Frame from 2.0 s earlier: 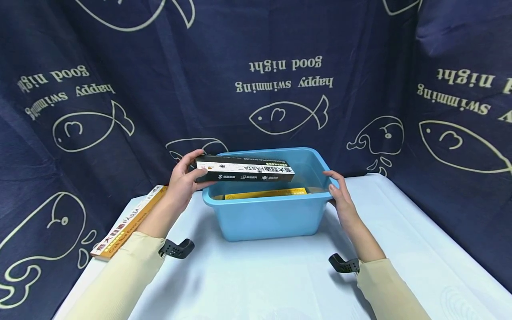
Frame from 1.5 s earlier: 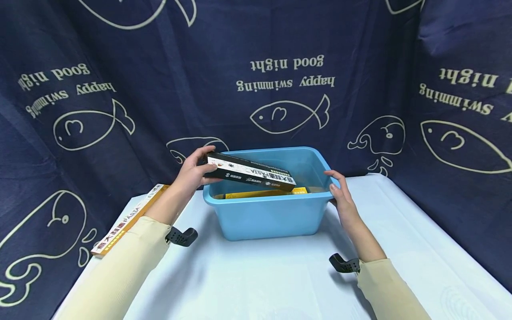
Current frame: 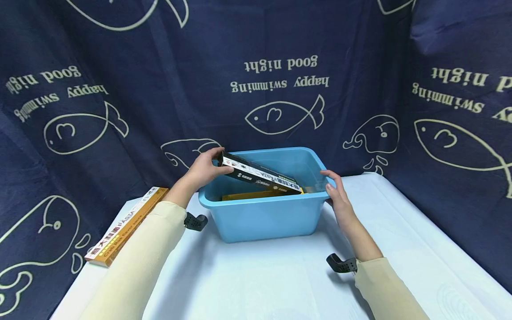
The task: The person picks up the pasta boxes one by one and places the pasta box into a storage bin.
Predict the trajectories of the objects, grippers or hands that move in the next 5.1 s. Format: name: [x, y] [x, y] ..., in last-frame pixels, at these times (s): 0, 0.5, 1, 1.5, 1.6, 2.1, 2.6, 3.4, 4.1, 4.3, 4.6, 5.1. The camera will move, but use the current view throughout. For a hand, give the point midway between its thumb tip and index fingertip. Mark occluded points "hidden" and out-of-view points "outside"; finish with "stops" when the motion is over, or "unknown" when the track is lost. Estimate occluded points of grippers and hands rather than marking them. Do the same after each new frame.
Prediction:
black and white pasta box: [258, 176] [259, 175] [263, 191] stops

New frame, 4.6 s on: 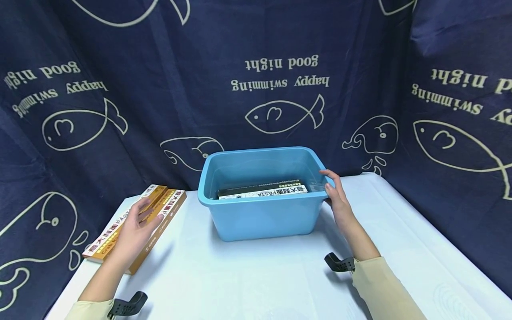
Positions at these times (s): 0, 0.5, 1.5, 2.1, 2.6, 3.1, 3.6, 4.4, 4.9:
orange and white pasta box: [158, 225] [158, 225] [158, 225] [151, 228] [151, 228] [150, 227] [150, 226] [145, 223] [144, 222]
left hand: [154, 205] [142, 220] [133, 242] [130, 247] [132, 250] [129, 249] [124, 243] [116, 235] [113, 235]

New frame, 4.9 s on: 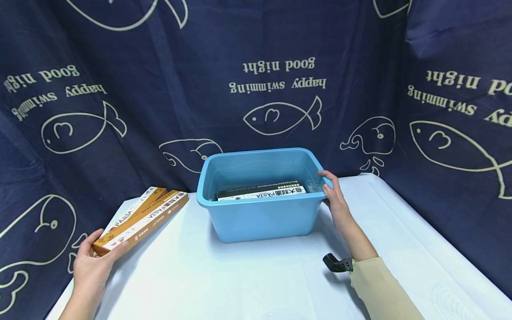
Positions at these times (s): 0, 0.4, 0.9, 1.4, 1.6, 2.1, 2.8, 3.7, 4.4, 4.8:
orange and white pasta box: [143, 223] [144, 223] [143, 223] [144, 224] [145, 223] [143, 216] [143, 208] [146, 197] [154, 187] [168, 183]
left hand: [112, 237] [111, 237] [110, 238] [109, 237] [108, 237] [106, 235] [104, 229] [105, 219] [111, 209] [126, 204]

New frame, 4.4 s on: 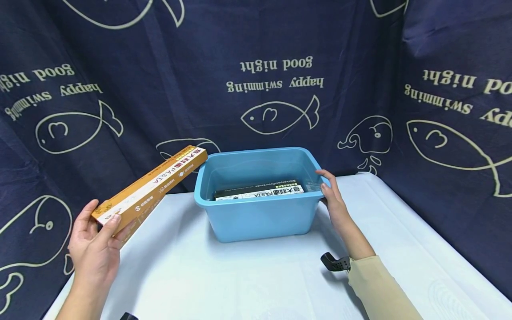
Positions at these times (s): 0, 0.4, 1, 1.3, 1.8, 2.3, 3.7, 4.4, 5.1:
orange and white pasta box: [151, 188] [165, 183] [186, 181] [192, 180] [206, 178] [220, 181] [250, 183] [253, 184] [256, 185]
left hand: [108, 210] [122, 205] [140, 195] [145, 192] [158, 187] [171, 183] [211, 169] [225, 168] [227, 175]

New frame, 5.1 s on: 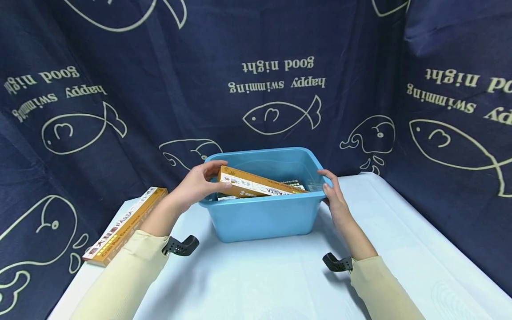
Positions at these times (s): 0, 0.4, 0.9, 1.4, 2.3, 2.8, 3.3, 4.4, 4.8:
orange and white pasta box: [258, 185] [258, 188] [260, 190] [262, 195] stops
left hand: [229, 175] [227, 181] [227, 185] [226, 184] [213, 184] [196, 185] [155, 190] [115, 206] [109, 213]

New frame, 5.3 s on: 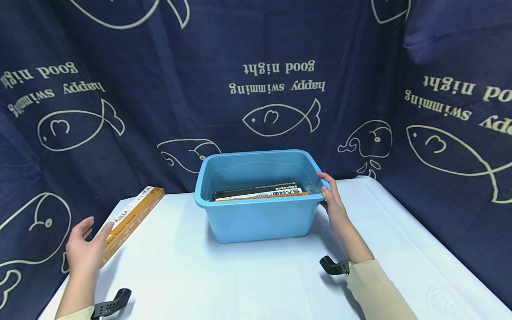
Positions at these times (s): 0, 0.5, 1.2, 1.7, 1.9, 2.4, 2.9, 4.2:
orange and white pasta box: [124, 226] [124, 226] [124, 226] [125, 223] [124, 224] [123, 223] [120, 221] [116, 216]

